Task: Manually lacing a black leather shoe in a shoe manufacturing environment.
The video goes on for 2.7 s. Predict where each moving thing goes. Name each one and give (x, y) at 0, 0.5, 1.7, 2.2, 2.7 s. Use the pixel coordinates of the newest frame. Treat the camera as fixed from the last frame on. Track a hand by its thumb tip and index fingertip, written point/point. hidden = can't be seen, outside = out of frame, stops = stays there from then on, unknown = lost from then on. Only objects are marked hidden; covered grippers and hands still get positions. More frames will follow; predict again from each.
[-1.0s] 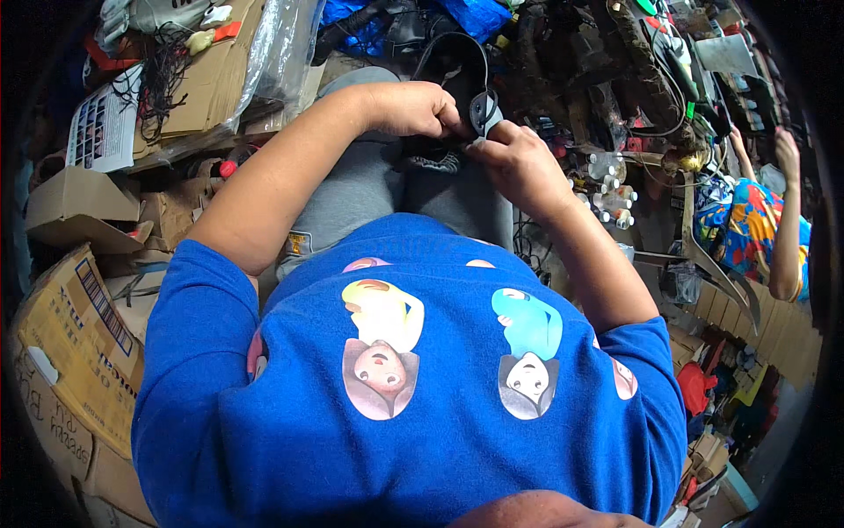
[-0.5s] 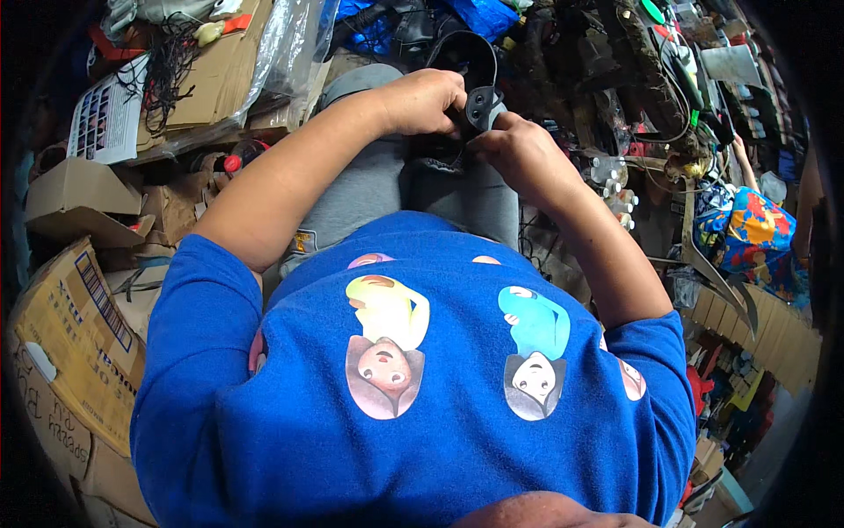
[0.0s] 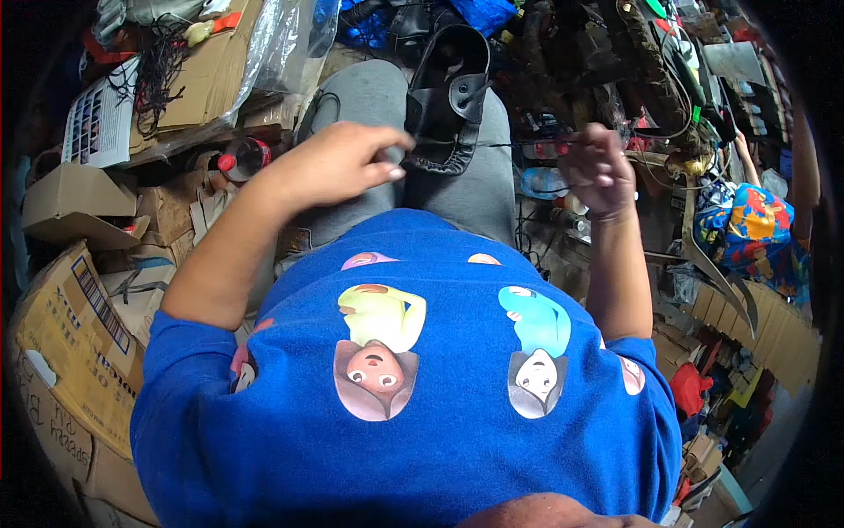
thin black shoelace: (481, 144) (475, 147) (491, 153) (489, 163) (480, 147)
left hand: (387, 174)/(401, 148) (386, 150)/(383, 136) (442, 112)/(436, 63) (469, 130)/(463, 76) (441, 129)/(458, 101)
right hand: (612, 135)/(594, 133) (511, 167)/(518, 170) (523, 132)/(523, 126) (514, 170)/(532, 180) (501, 163)/(486, 142)

